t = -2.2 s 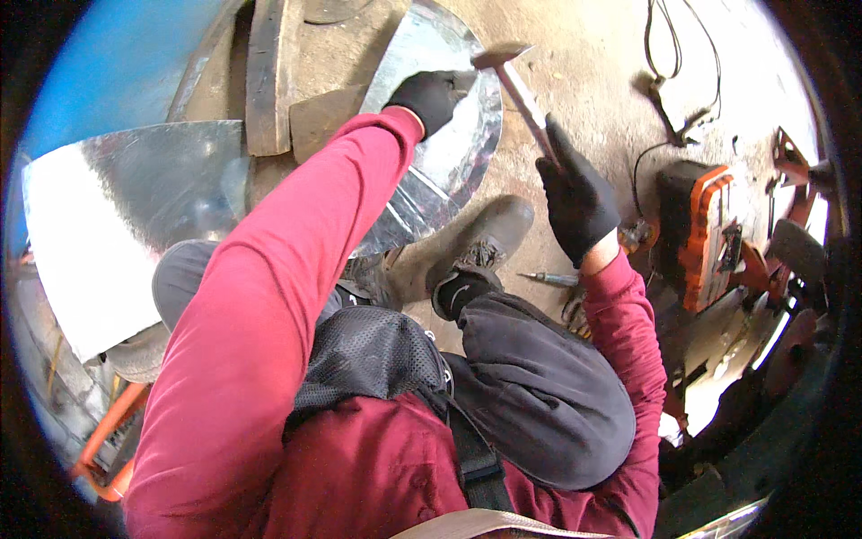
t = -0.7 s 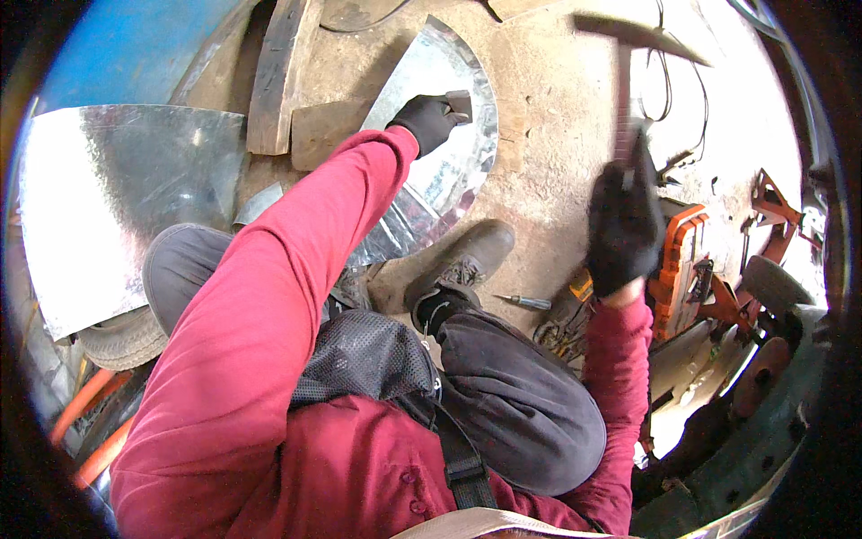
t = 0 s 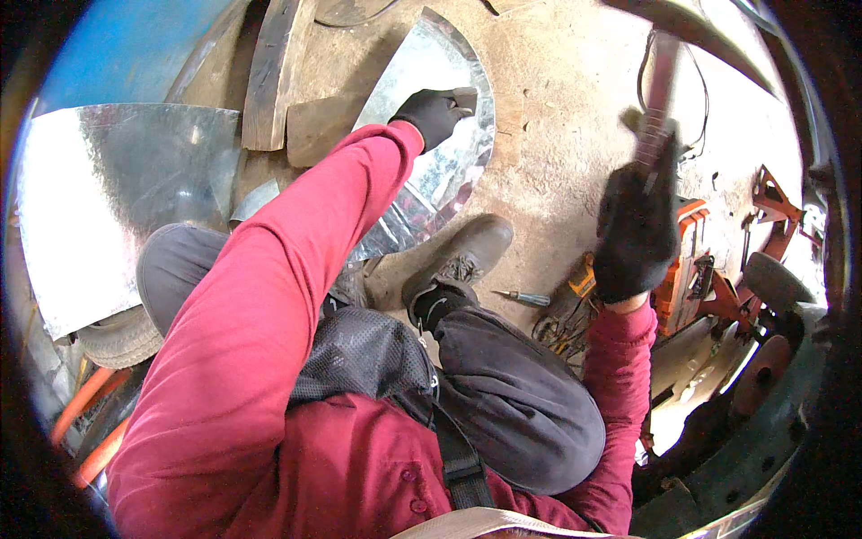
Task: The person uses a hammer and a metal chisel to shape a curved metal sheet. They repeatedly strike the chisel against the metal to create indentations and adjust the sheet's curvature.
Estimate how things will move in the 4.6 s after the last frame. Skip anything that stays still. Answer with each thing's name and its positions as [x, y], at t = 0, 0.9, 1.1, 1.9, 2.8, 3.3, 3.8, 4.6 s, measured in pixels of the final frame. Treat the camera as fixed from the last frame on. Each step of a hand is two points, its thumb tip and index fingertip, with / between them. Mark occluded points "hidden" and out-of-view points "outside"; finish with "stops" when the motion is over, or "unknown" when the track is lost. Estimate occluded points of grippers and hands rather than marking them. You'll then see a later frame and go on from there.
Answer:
metal hammer: [660, 88] [536, 121] [590, 97] [536, 149] [518, 161] [528, 156] [529, 149] [530, 159]
flat metal chisel: [463, 101] [482, 104] [466, 97] [459, 82] [356, 120] [365, 127] [381, 112] [411, 94]
curved metal sheet with embossed ribs: [434, 154] [434, 154] [434, 154] [434, 154] [437, 140] [443, 140] [449, 145] [451, 143]
left hand: [465, 115]/[454, 111] [482, 113]/[473, 107] [465, 108]/[461, 106] [461, 98]/[451, 95] [363, 122]/[364, 121] [374, 132]/[375, 131] [390, 120]/[390, 117] [424, 106]/[414, 107]
right hand: [621, 177]/[656, 132] [556, 186]/[562, 140] [590, 176]/[614, 130] [543, 198]/[555, 165] [490, 196]/[498, 197] [499, 186]/[504, 188] [504, 184]/[513, 186] [505, 190]/[514, 198]

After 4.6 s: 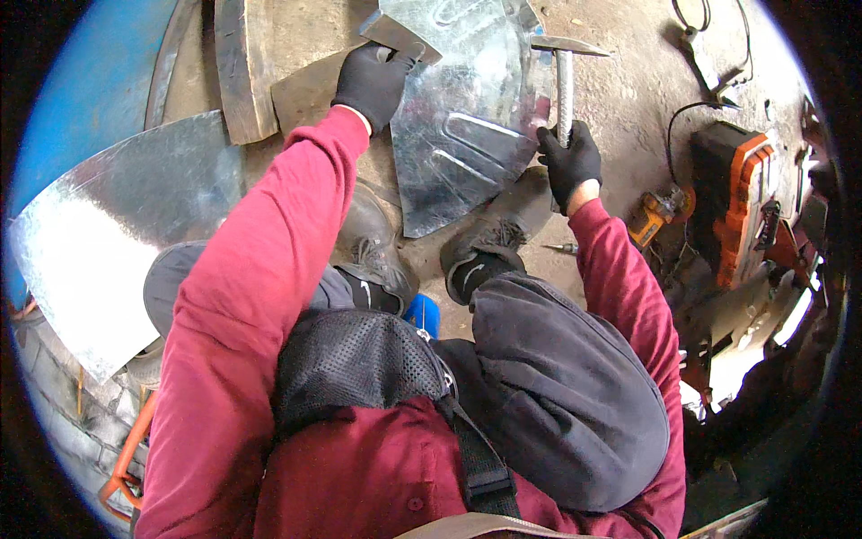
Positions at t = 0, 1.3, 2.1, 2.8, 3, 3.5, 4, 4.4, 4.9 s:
metal hammer: [564, 89] [554, 74] [553, 69] [592, 90] [582, 85] [610, 45] [505, 36] [536, 38] outside
flat metal chisel: [400, 38] [351, 35] [394, 30] [426, 19] [417, 18] [440, 18] [447, 25] [473, 28] [447, 25]
left hand: [418, 48]/[409, 51] [369, 41]/[365, 46] [411, 42]/[399, 41] [441, 30]/[423, 40] [429, 30]/[411, 39] [441, 32]/[436, 29] [447, 40]/[446, 28] [464, 42]/[466, 32] [452, 36]/[445, 37]
right hand: [540, 130]/[552, 136] [534, 118]/[540, 118] [532, 119]/[541, 117] [570, 139]/[577, 147] [565, 138]/[573, 146] [588, 128]/[603, 105] [556, 113]/[547, 49] [579, 123]/[578, 56] [604, 93]/[619, 18]

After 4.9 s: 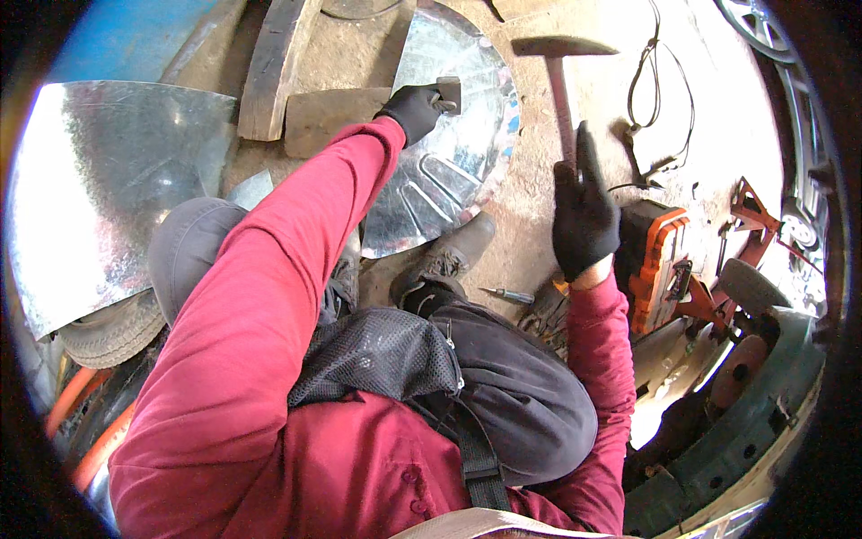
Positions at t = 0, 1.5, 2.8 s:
metal hammer: [560, 97] [576, 94] [608, 114]
right hand: [560, 171]/[582, 128] [574, 170]/[599, 128] [594, 179]/[621, 146]

